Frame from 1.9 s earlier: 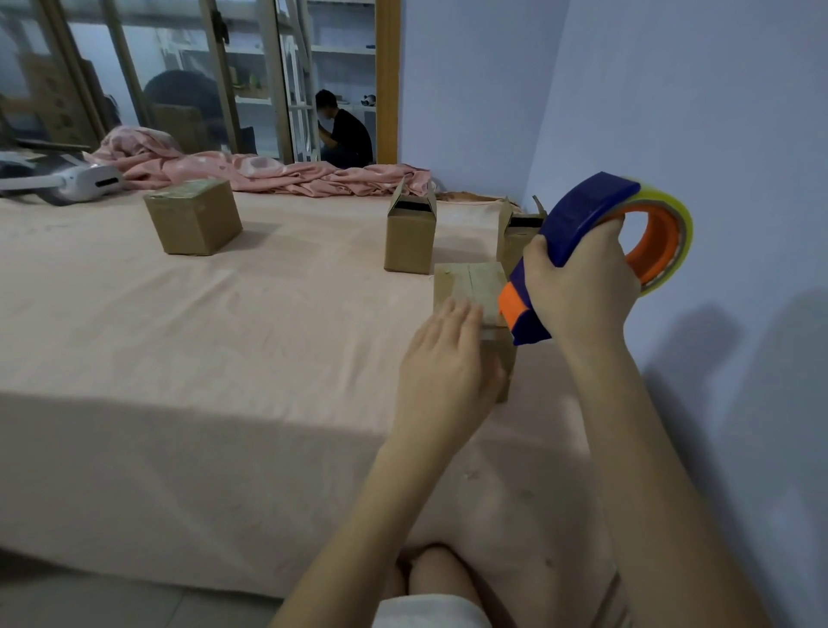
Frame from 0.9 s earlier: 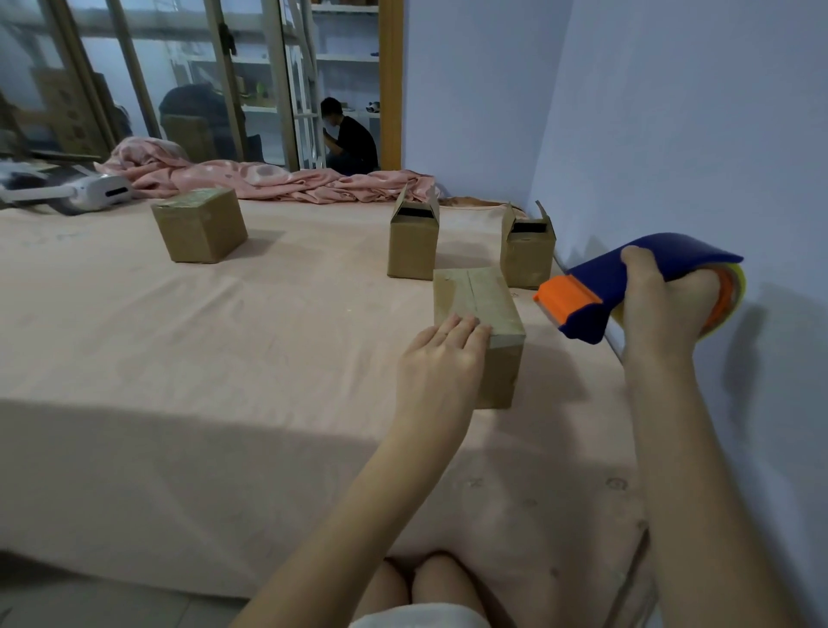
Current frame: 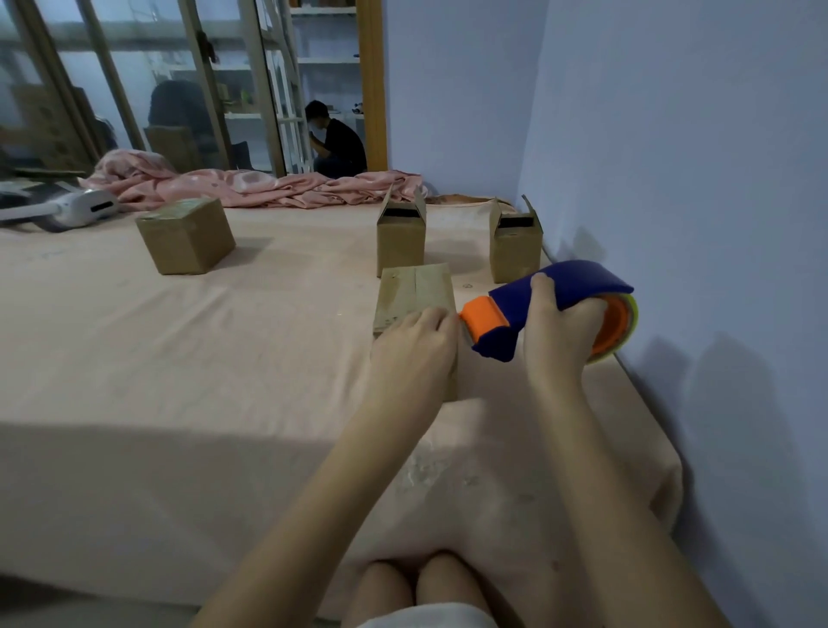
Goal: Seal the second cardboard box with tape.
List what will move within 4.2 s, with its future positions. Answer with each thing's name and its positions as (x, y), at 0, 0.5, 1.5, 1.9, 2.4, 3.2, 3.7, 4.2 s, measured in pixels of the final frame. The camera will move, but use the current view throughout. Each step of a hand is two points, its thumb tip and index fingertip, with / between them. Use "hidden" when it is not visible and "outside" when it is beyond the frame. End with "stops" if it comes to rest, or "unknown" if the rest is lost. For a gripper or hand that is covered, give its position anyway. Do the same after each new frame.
blue and orange tape dispenser: (554, 308) (573, 283) (542, 300) (541, 301) (551, 324) (563, 274) (546, 322) (547, 367)
left hand: (438, 350)/(450, 307) (438, 361)/(452, 306) (440, 370)/(448, 337) (442, 375)/(452, 344) (445, 379)/(455, 346) (449, 368)/(451, 337) (444, 373)/(453, 347) (453, 334)/(461, 308)
right hand: (534, 273)/(569, 273) (559, 249)/(571, 249) (500, 277)/(521, 275) (497, 287)/(514, 287) (511, 313)/(525, 313) (528, 311)/(548, 297) (555, 368)/(546, 337) (585, 411)/(562, 361)

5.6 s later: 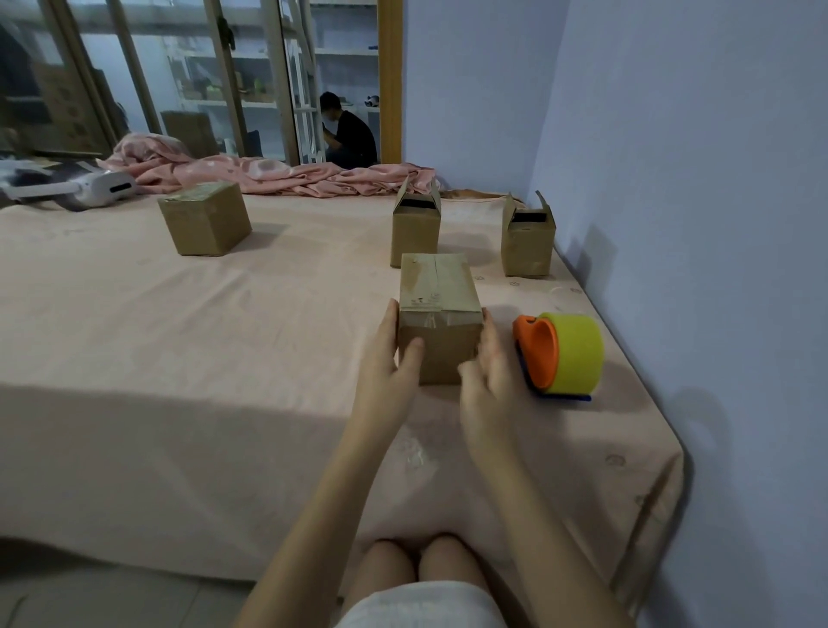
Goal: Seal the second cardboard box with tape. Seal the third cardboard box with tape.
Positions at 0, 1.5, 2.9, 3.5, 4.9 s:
small cardboard box: (439, 319) (447, 330) (450, 328) (442, 325) (299, 213)
left hand: (417, 336)/(405, 290) (425, 334)/(413, 326) (424, 332)/(413, 307) (441, 345)/(417, 310) (311, 221)/(282, 204)
right hand: (459, 361)/(476, 308) (477, 334)/(489, 324) (477, 330)/(487, 314) (447, 351)/(470, 316) (355, 249)/(360, 244)

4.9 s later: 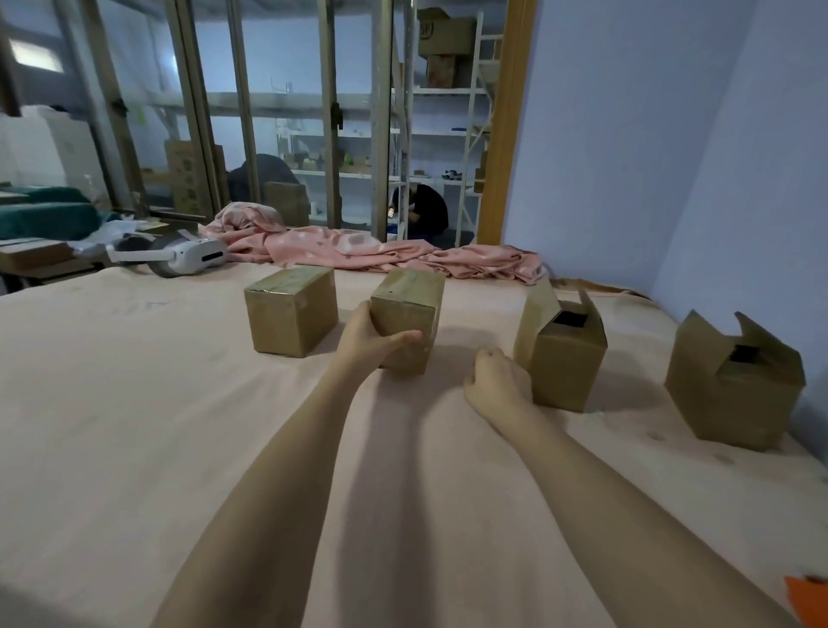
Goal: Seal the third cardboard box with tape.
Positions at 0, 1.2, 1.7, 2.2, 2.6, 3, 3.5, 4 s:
small cardboard box: (560, 352) (560, 352) (565, 355) (629, 364) (693, 411) (764, 568) outside outside
left hand: (422, 332)/(385, 303) (551, 353)/(521, 315) (551, 355)/(534, 341) (602, 353)/(563, 347) (618, 420)/(559, 368) outside/(594, 459) outside/(585, 577) outside/(580, 526)
right hand: (474, 372)/(478, 363) (607, 351)/(628, 331) (551, 367)/(592, 358) (614, 360)/(658, 356) (825, 483)/(734, 411) outside outside outside

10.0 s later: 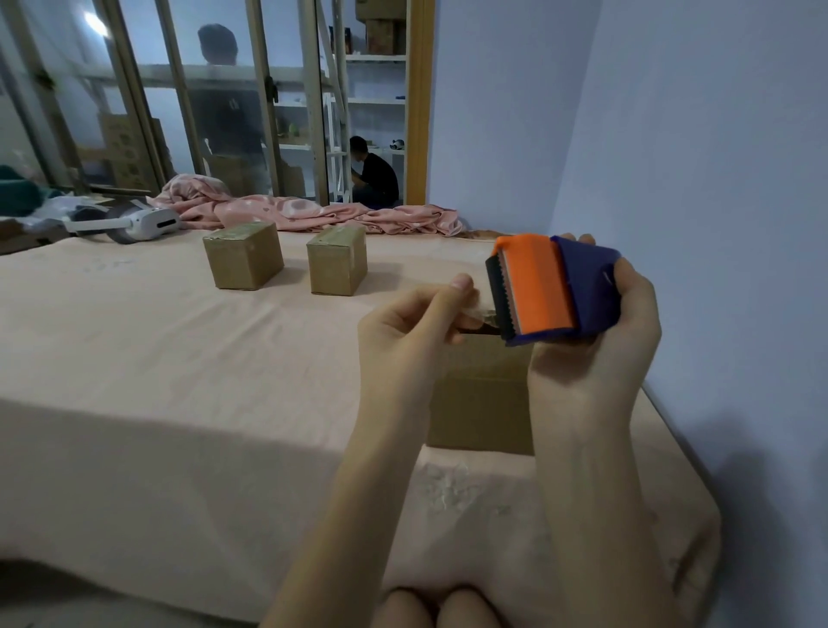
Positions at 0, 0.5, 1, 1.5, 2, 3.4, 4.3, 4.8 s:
blue and orange tape dispenser: hidden hidden (557, 290) (534, 274) (594, 265) (550, 299) (532, 284) (534, 286)
left hand: (465, 280)/(481, 297) (462, 267)/(483, 286) (440, 264)/(462, 291) (416, 271)/(423, 303) (392, 278)/(404, 308) (404, 323)/(411, 342) (413, 355)/(417, 391) (450, 366)/(420, 341)

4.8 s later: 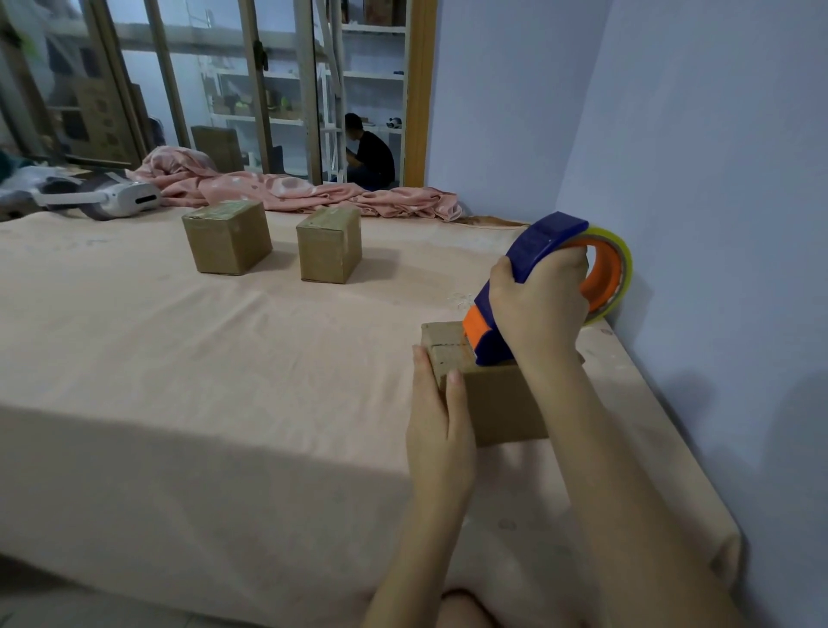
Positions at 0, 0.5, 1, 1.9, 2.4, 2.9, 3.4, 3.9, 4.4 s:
blue and orange tape dispenser: (550, 282) (542, 286) (547, 291) (661, 283) (632, 285) (605, 296) (612, 308) (640, 341) (603, 324)
small cardboard box: (497, 385) (494, 384) (493, 389) (502, 387) (505, 386) (470, 380) (458, 378) stops
left hand: (455, 371)/(420, 340) (432, 360)/(432, 343) (470, 386)/(444, 349) (479, 384)/(447, 349) (505, 355)/(465, 311) (498, 391)/(481, 344) (487, 390)/(469, 341) stops
right hand: (502, 256)/(557, 233) (498, 253)/(551, 244) (503, 257)/(555, 241) (637, 242)/(664, 242) (581, 251)/(633, 238) (558, 261)/(616, 244) (597, 268)/(630, 270) (618, 301)/(654, 305) (566, 290)/(600, 282)

